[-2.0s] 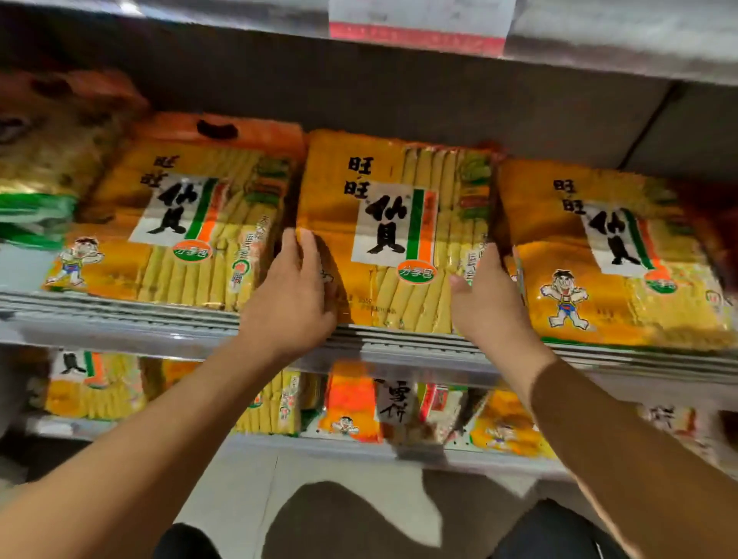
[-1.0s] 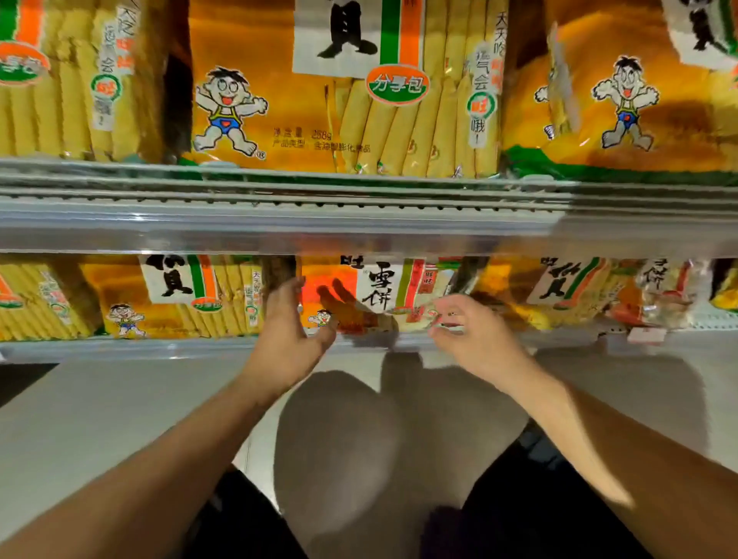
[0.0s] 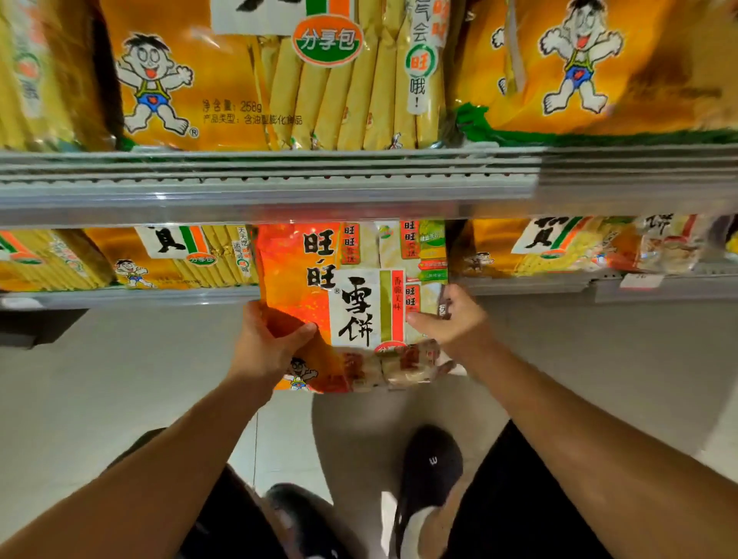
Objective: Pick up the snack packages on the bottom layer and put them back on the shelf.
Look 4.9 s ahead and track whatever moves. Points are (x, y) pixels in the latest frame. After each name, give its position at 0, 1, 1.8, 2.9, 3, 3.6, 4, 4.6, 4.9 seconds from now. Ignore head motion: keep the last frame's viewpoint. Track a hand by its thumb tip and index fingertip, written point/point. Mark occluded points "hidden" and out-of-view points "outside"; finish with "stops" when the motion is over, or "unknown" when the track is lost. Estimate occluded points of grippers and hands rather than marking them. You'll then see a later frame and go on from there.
red-orange snow rice cracker bag: (353, 300) hidden hidden outside outside outside outside outside outside

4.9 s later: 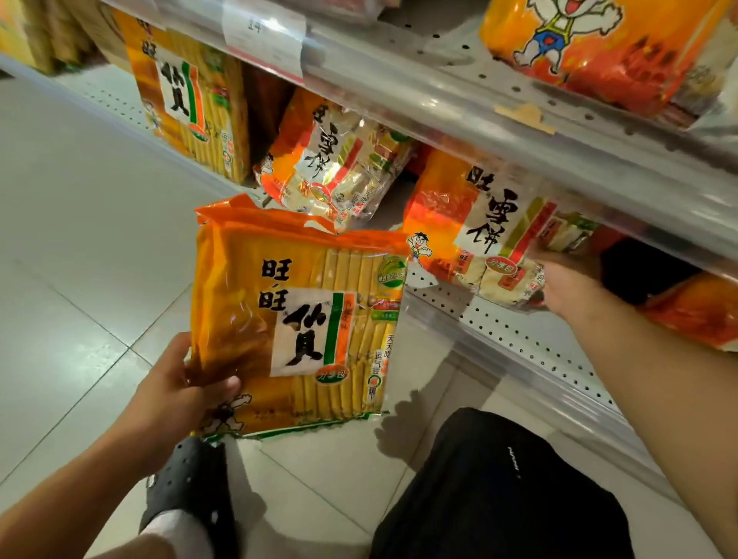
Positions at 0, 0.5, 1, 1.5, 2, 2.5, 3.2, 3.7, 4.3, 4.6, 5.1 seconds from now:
red-orange snow rice cracker bag: (490, 221) (466, 242) stops
yellow senbei rice cracker bag: (300, 325) (332, 297) (139, 311) hidden hidden outside outside (67, 21) (71, 31) outside outside
left hand: (238, 380)/(224, 338) (273, 347)/(258, 307) (5, 403)/outside unknown
right hand: (518, 240)/(531, 244) (455, 291)/(511, 295) (270, 354)/(302, 318) unknown

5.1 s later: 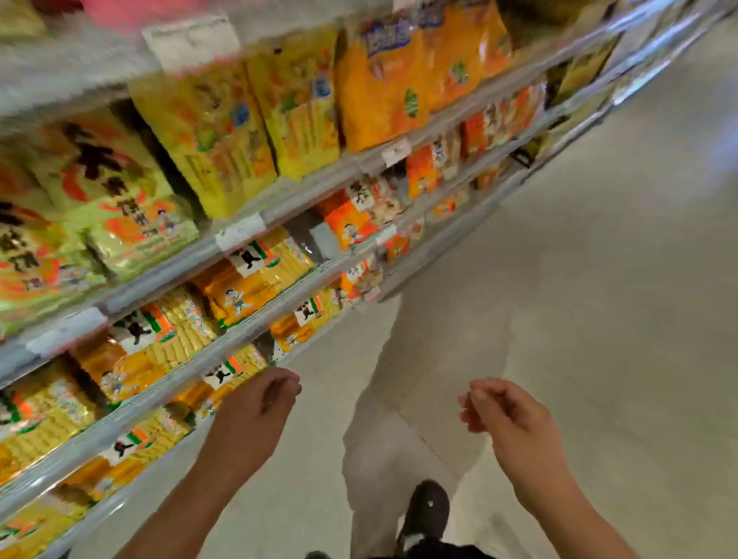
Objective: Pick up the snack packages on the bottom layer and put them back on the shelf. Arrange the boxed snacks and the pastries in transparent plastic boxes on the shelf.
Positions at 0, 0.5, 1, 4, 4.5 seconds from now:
left hand: (293, 386)/(300, 387) (425, 302)/(438, 295) (490, 120)/(502, 119) outside outside
right hand: (476, 397)/(467, 393) (723, 243)/(723, 231) (675, 115)/(676, 105) outside outside

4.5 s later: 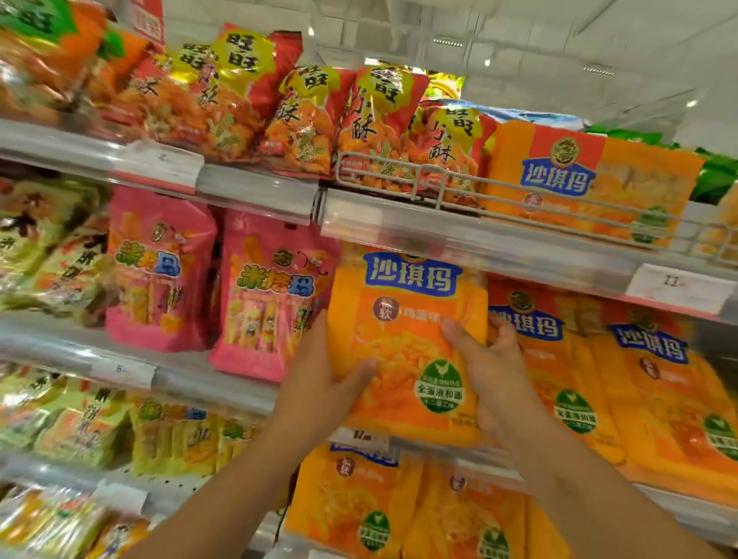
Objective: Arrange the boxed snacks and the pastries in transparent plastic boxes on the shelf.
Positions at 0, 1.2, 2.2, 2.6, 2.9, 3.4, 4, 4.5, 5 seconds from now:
orange sachima bag: (407, 334) (396, 328) (390, 325) (390, 325) (390, 325) hidden hidden hidden hidden
left hand: (384, 359)/(355, 311) (389, 379)/(372, 348) (470, 369)/(475, 343) (715, 286)/(715, 239) outside outside outside outside outside
right hand: (440, 323)/(474, 309) (399, 370)/(419, 334) (530, 406)/(520, 357) outside outside outside outside outside outside

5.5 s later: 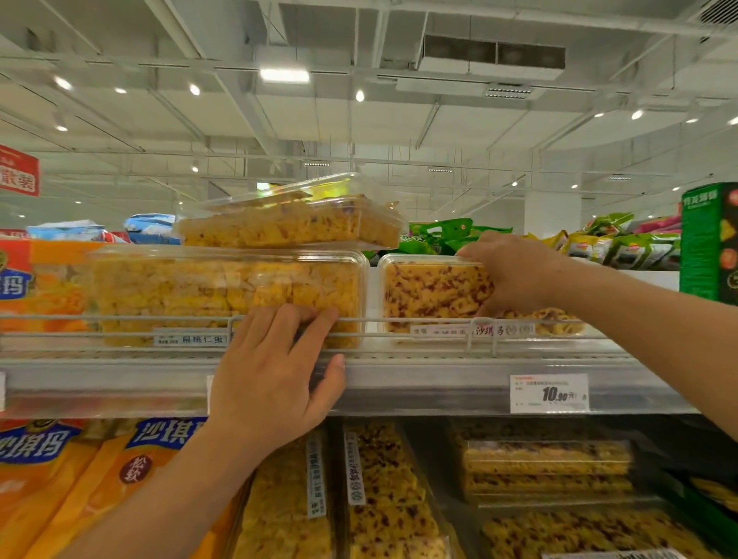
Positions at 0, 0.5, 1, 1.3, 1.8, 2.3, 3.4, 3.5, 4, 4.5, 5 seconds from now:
clear box of cranberry sachima: (291, 219) (291, 219) (291, 219) (291, 219) (312, 197) (481, 217) (503, 275) (499, 284) (492, 298) (499, 302) (499, 302)
left hand: (335, 346)/(321, 306) (334, 346)/(322, 306) (335, 347)/(321, 306) (336, 349)/(323, 308) (333, 352)/(325, 312) (401, 337)/(353, 283) (442, 339)/(387, 291) (435, 348)/(382, 308) (440, 344)/(433, 298) (433, 377)/(433, 331) (382, 423)/(402, 369)
right hand: (471, 317)/(452, 250) (446, 310)/(447, 244) (432, 184)/(431, 203) (370, 157)/(410, 229) (418, 184)/(428, 196) (618, 213)/(605, 182) (604, 265)/(594, 229) (598, 271)/(586, 235) (593, 295)/(571, 253) (592, 310)/(590, 252) (483, 429)/(464, 368)

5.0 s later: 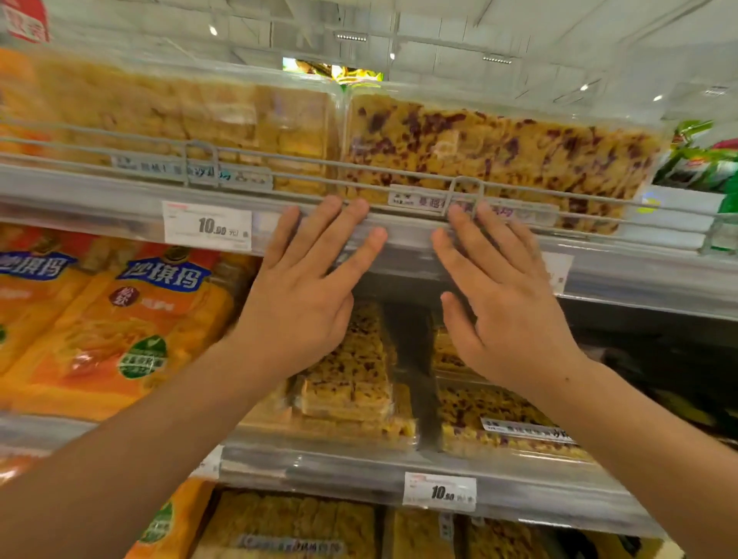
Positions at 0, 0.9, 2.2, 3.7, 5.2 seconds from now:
clear box of cranberry sachima: (349, 367) (345, 354) (534, 371) (568, 396) (459, 395)
left hand: (342, 276)/(371, 226) (330, 422)/(346, 384) (455, 373)/(430, 314) (473, 426)/(436, 341) (202, 381)/(242, 412)
right hand: (445, 296)/(439, 234) (360, 366)/(365, 392) (645, 382)/(625, 340) (698, 415)/(647, 342) (225, 420)/(225, 356)

